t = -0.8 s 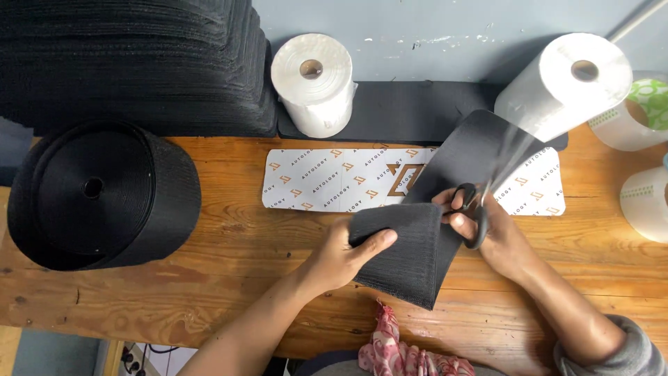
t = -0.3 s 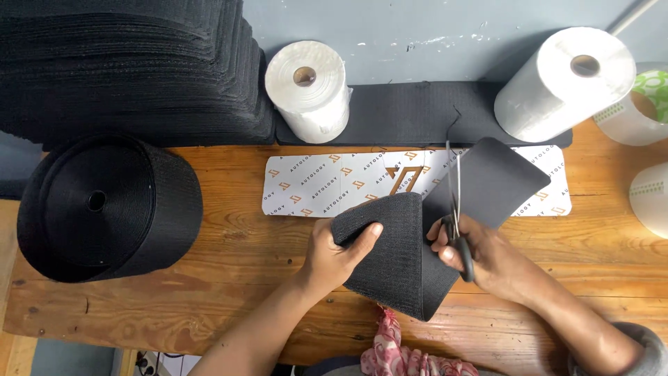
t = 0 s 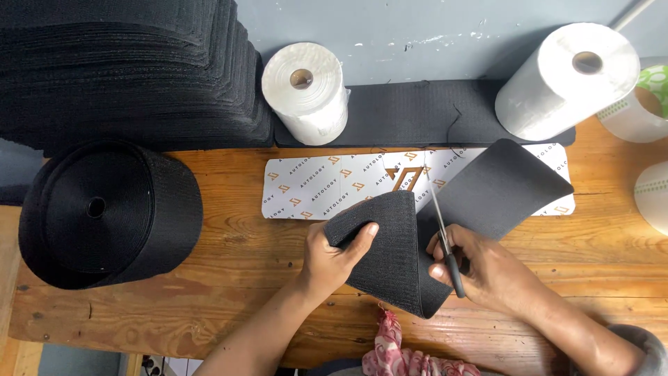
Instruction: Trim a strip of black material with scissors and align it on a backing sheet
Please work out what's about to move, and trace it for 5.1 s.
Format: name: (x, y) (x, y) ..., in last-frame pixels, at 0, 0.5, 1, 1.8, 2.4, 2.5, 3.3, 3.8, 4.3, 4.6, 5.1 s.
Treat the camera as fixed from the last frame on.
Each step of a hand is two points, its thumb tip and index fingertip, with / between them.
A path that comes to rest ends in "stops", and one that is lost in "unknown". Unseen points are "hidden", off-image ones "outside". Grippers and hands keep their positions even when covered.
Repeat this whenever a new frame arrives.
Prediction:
left hand: (374, 228)/(374, 226) (381, 234)/(368, 220) (387, 236)/(374, 227) (387, 237)/(379, 226) stops

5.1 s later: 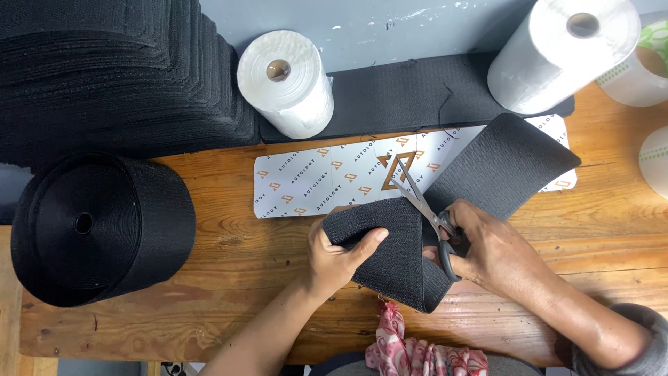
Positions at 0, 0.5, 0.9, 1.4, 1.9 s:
black-handled scissors: (432, 218) (434, 219) (471, 188) (467, 192) (454, 208)
right hand: (429, 254)/(450, 237) (431, 249)/(450, 240) (443, 217)/(457, 215) (438, 221)/(442, 219) (438, 241)/(440, 230)

